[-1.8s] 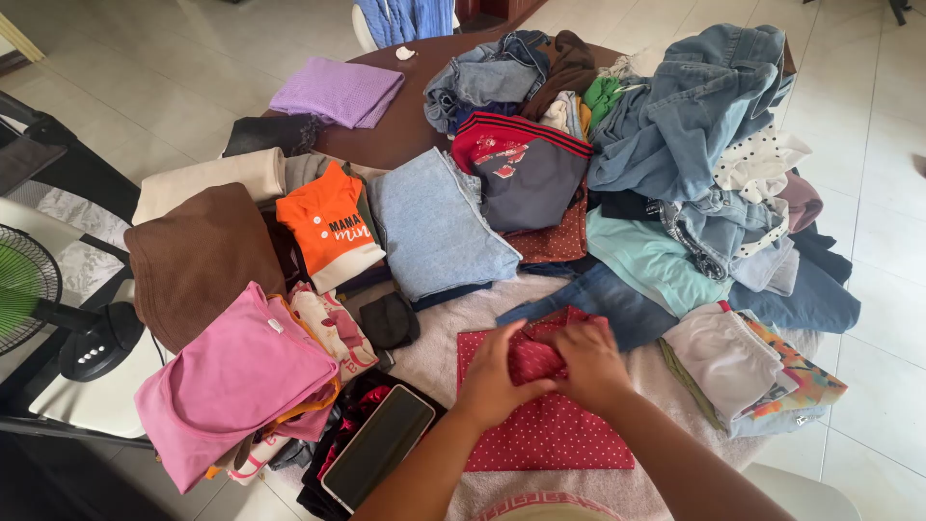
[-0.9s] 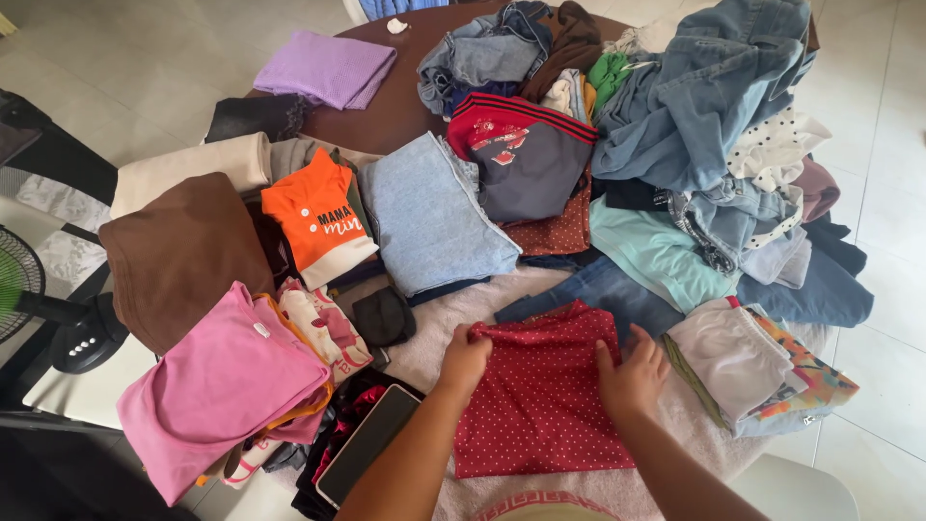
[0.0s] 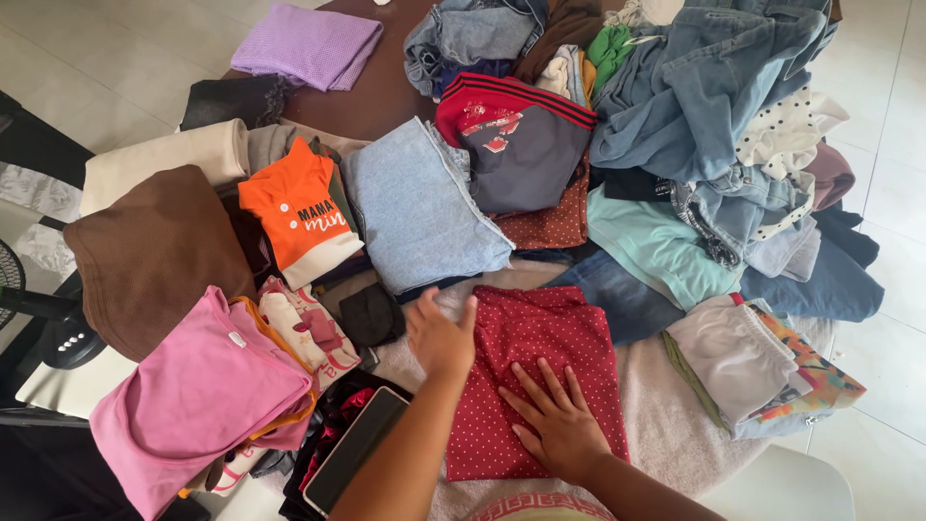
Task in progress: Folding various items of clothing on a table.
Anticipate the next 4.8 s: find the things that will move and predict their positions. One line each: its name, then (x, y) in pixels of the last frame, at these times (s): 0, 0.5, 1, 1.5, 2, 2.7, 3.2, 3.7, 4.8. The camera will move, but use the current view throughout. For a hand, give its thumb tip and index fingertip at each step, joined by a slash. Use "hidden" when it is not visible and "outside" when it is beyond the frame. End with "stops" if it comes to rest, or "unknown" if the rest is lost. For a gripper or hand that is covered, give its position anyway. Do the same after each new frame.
left hand: (474, 300)/(432, 291) (458, 336)/(461, 336) (453, 350)/(436, 352) (514, 399)/(489, 350) (543, 464)/(518, 393) (453, 395)/(452, 393) (459, 399)/(460, 408) (474, 453)/(455, 446) (469, 450)/(456, 466)
right hand: (516, 428)/(503, 386) (602, 350)/(623, 350) (593, 352)/(609, 366) (524, 404)/(522, 359) (532, 439)/(524, 391) (613, 392)/(618, 395) (600, 405)/(587, 398) (607, 433)/(617, 412) (607, 443)/(624, 427)

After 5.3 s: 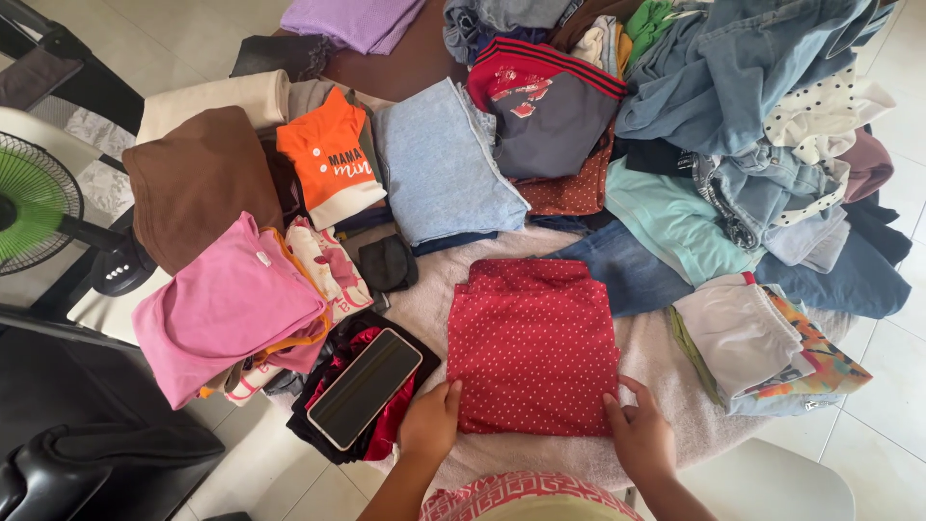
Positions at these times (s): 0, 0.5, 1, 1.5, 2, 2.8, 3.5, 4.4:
red polka-dot shirt: (531, 349) (531, 348) (533, 349) (537, 343) (534, 332) (530, 344) (521, 366) (535, 372)
left hand: (458, 382)/(453, 393) (466, 348)/(451, 345) (465, 344)/(460, 364) (468, 321)/(472, 346) (530, 321)/(519, 278) (479, 354)/(443, 337) (419, 316)/(428, 297) (524, 367)/(514, 320)
right hand: (606, 399)/(624, 381) (600, 362)/(614, 359) (601, 353)/(608, 364) (608, 335)/(613, 336) (537, 342)/(538, 298) (530, 415)/(545, 349) (575, 325)/(549, 316) (577, 369)/(610, 328)

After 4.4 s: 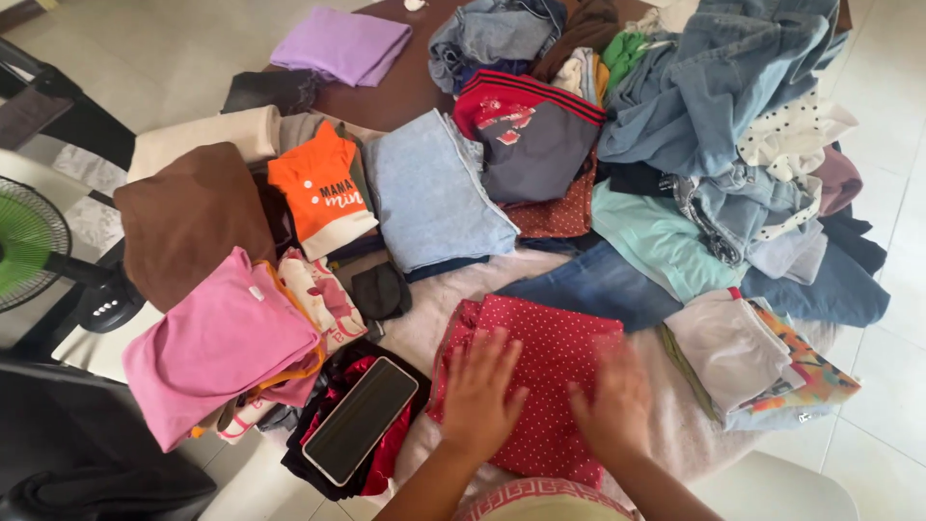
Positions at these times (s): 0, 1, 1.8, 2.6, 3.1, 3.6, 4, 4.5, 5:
red polka-dot shirt: (530, 388) (529, 379) (530, 380) (525, 382) (529, 381) (517, 399) (517, 407) (525, 378) (543, 434)
left hand: (518, 383)/(507, 337) (496, 353)/(471, 319) (477, 346)/(458, 338) (547, 414)/(547, 356) (546, 424)/(533, 362) (478, 443)/(443, 453) (481, 436)/(493, 453) (450, 398)/(455, 381) (468, 421)/(461, 417)
right hand: (571, 383)/(601, 342) (583, 346)/(606, 306) (563, 404)/(573, 358) (571, 369)/(601, 325) (586, 341)/(595, 306) (556, 363)/(569, 342) (543, 370)/(530, 371) (588, 365)/(565, 350) (604, 464)/(601, 450)

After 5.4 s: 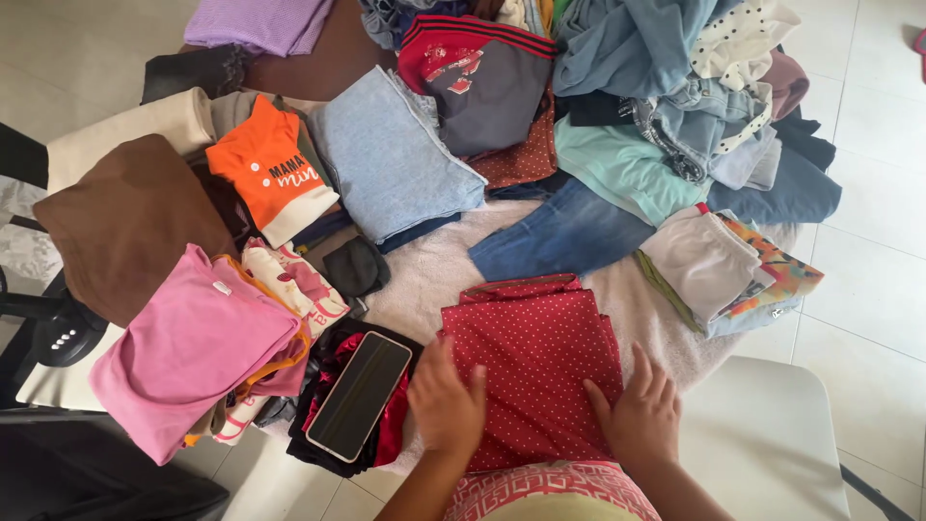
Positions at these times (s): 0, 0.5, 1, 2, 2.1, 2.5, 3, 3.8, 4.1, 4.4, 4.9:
left hand: (480, 370)/(453, 343) (502, 380)/(467, 332) (477, 347)/(436, 307) (477, 477)/(488, 440) (471, 479)/(483, 449) (472, 393)/(468, 369) (450, 349)/(424, 332) (467, 382)/(462, 380) (450, 381)/(450, 376) (447, 385)/(449, 388) (460, 382)/(446, 384)
right hand: (584, 386)/(633, 350) (567, 357)/(579, 310) (562, 342)/(578, 288) (648, 456)/(634, 440) (652, 463)/(639, 447) (626, 377)/(614, 360) (595, 336)/(597, 318) (584, 380)/(581, 372) (590, 372)/(580, 367) (597, 375)/(592, 368) (594, 358)/(612, 343)

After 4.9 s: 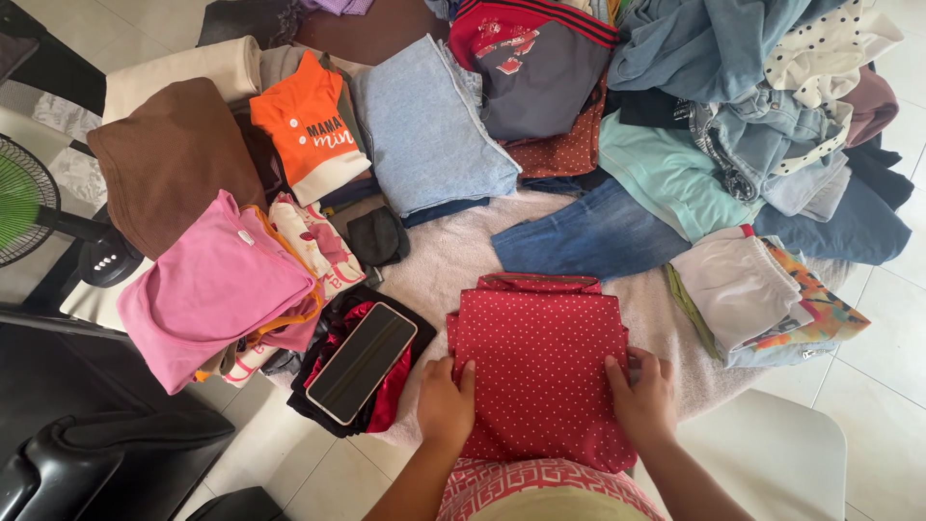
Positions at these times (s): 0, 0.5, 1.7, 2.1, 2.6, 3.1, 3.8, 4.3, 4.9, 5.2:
red polka-dot shirt: (540, 372) (545, 378) (533, 363) (537, 366) (503, 363) (463, 361) (543, 356) (535, 374) (539, 342) (534, 347)
left hand: (471, 366)/(456, 364) (478, 366)/(460, 367) (464, 374)/(448, 355) (473, 366)/(451, 342) (413, 365)/(395, 328) (373, 345)/(367, 305) (447, 334)/(457, 283) (450, 412)/(483, 395) (467, 339)/(450, 336) (471, 347)/(440, 340)
right hand: (610, 364)/(632, 352) (591, 386)/(618, 390) (593, 364)/(589, 350) (590, 364)/(583, 339) (575, 345)/(552, 334) (535, 356)/(520, 332) (626, 370)/(633, 360) (602, 416)/(578, 398) (601, 339)/(615, 346) (590, 343)/(625, 328)

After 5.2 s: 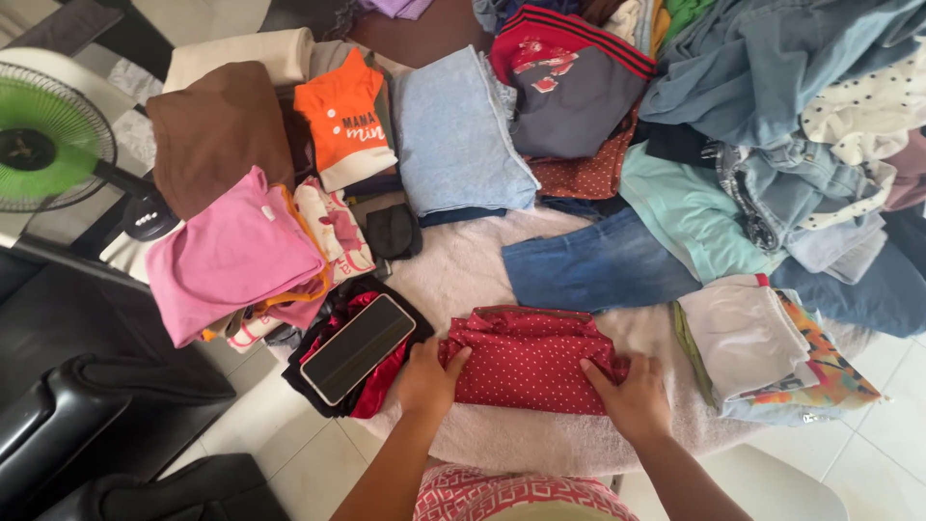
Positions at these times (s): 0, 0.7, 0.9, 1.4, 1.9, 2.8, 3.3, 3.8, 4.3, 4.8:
red polka-dot shirt: (530, 360) (435, 442) (340, 498) outside outside (113, 431) (84, 401) (113, 397) (149, 292) (148, 164)
left hand: (467, 351)/(439, 340) (353, 444)/(351, 431) outside/(269, 496) outside outside (35, 510)/(64, 488) outside/(8, 407) (21, 389)/(65, 363) (57, 289)/(93, 272) (54, 162)/(89, 153)
right hand: (586, 366)/(625, 356) (493, 430)/(488, 389) (399, 469)/(395, 428) (210, 503)/(220, 482) (178, 467)/(184, 455) (135, 372)/(152, 357) (159, 367)/(181, 350) (160, 417)/(182, 375) (220, 296)/(230, 270) (211, 164)/(228, 147)

